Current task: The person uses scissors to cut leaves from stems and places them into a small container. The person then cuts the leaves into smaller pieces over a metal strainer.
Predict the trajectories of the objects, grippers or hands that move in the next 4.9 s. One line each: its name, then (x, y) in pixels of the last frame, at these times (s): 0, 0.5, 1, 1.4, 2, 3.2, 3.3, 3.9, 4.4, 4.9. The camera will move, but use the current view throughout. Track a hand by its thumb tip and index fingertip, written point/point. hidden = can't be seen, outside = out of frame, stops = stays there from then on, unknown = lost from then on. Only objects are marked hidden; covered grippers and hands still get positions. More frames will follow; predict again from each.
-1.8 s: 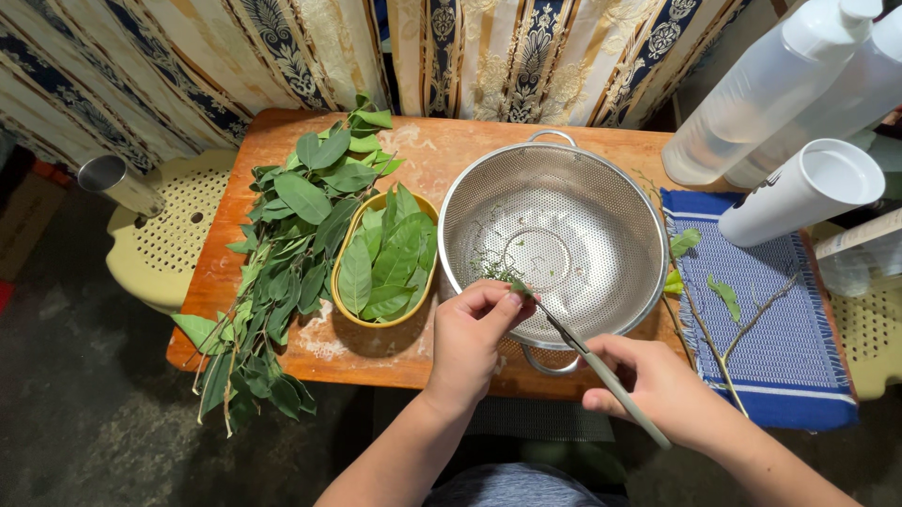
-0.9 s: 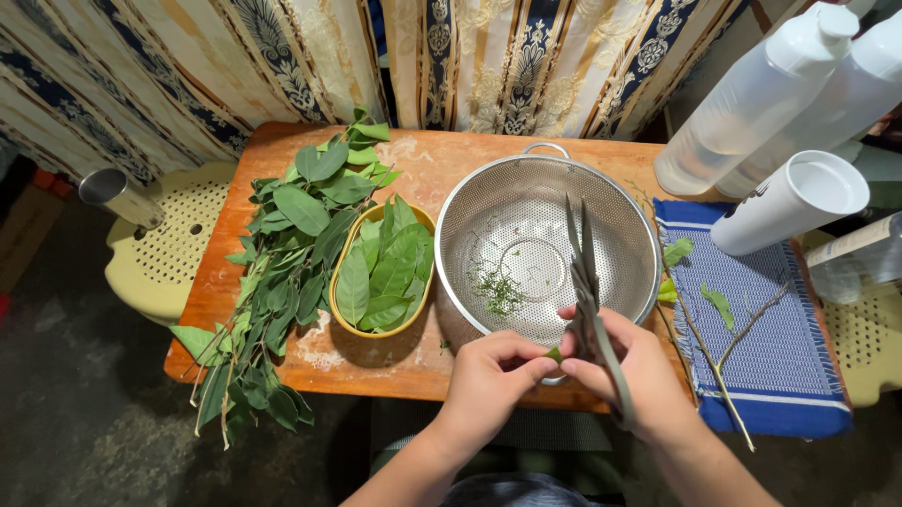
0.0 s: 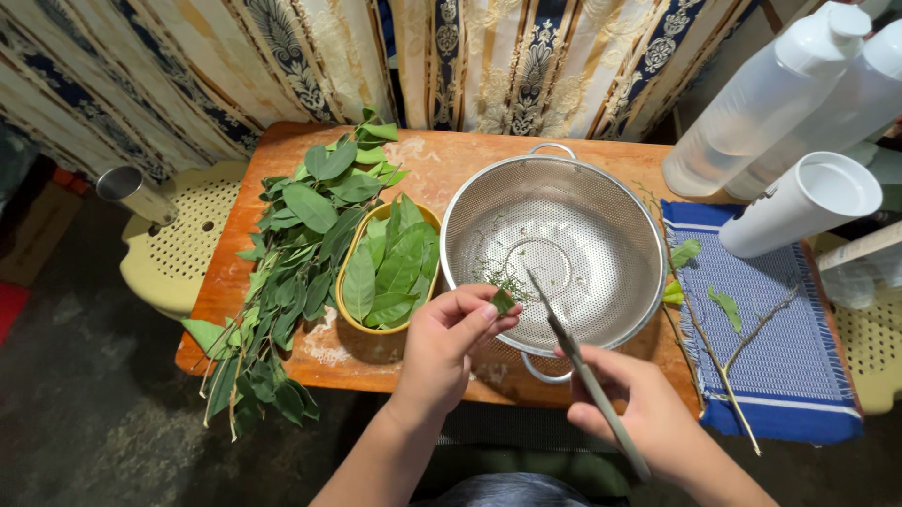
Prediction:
grey-handled scissors: (575, 358) (571, 366) (575, 364) (580, 366) (579, 368) (578, 367) (578, 366) (582, 354) (594, 306) (597, 322)
small folded green leaf: (502, 300) (517, 307) (525, 304) (529, 305) (526, 305) (522, 304) (522, 303) (526, 309) (568, 368) (540, 335)
left hand: (490, 310)/(496, 309) (505, 313)/(511, 313) (515, 310)/(522, 309) (517, 310)/(526, 309) (515, 311)/(524, 311) (513, 309)/(523, 311) (513, 309)/(523, 312) (523, 318)/(523, 316) (560, 372)/(563, 367) (534, 345)/(534, 340)
right hand: (570, 414)/(561, 351) (571, 422)/(563, 384) (582, 424)/(572, 385) (586, 426)/(576, 391) (583, 431)/(577, 394) (570, 418)/(578, 387) (569, 416)/(578, 390) (585, 406)/(574, 382) (574, 372)/(568, 329) (575, 377)/(571, 339)

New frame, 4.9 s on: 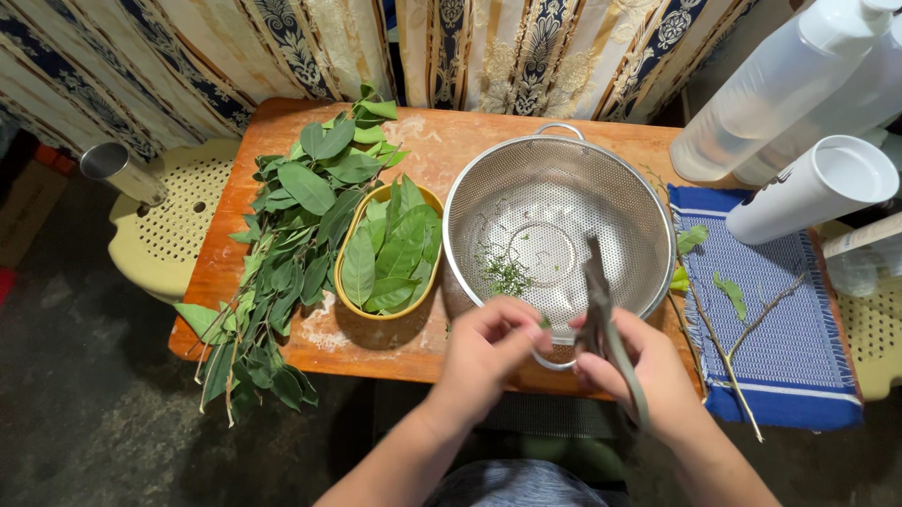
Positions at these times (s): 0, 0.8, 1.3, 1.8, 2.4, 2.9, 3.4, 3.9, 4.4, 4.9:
grey-handled scissors: (602, 310) (581, 354) (580, 355) (580, 360) (582, 364) (592, 335) (571, 316) (548, 310) (570, 303) (630, 286)
small folded green leaf: (544, 323) (531, 288) (532, 288) (534, 291) (535, 293) hidden hidden hidden hidden hidden
whole green leaf: hidden hidden hidden hidden hidden hidden hidden hidden (386, 278) (567, 368)
left hand: (537, 332)/(538, 327) (519, 298)/(526, 289) (521, 297)/(528, 290) (523, 297)/(530, 292) (527, 300)/(534, 297) (476, 288)/(476, 283) (428, 343)/(423, 337) (382, 287)/(383, 273) (406, 265)/(403, 258) (556, 367)/(550, 344)
right hand: (578, 365)/(575, 326) (575, 403)/(576, 381) (580, 407)/(573, 380) (582, 412)/(573, 382) (574, 414)/(577, 384) (630, 355)/(578, 377) (575, 372)/(598, 317) (563, 362)/(574, 305) (586, 356)/(594, 305) (593, 371)/(606, 306)

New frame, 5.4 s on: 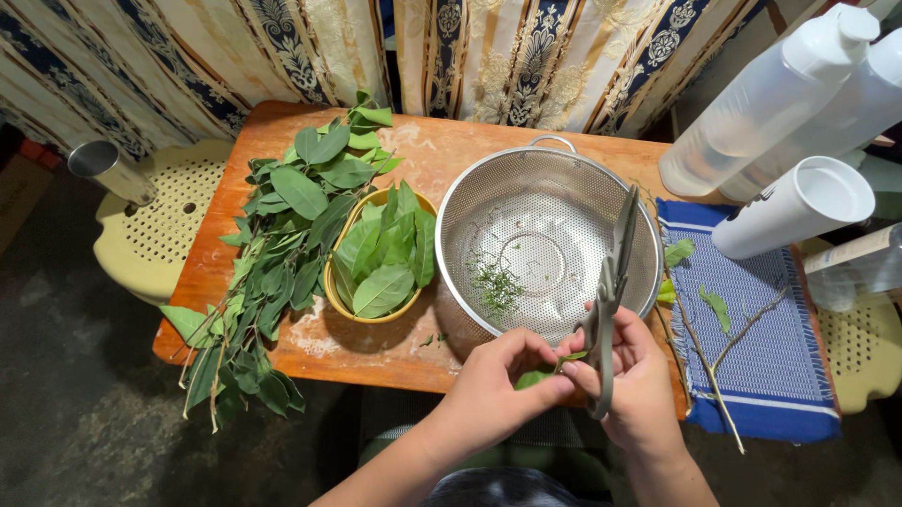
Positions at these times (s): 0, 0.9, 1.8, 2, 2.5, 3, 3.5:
grey-handled scissors: (609, 296) (614, 305) (609, 317) (584, 354) (567, 373) (571, 371) (563, 372)
whole green leaf: (543, 372) (557, 364) (541, 343) (504, 290) stops
left hand: (563, 385)/(553, 364) (548, 378)/(551, 360) (521, 350)/(520, 345) (490, 298)/(494, 296) (493, 300)/(494, 300) stops
right hand: (570, 368)/(587, 311) (569, 364)/(596, 313) (579, 371)/(594, 318) (589, 414)/(581, 349) (573, 424)/(561, 385) (572, 418)/(568, 402) (563, 418)/(563, 408)

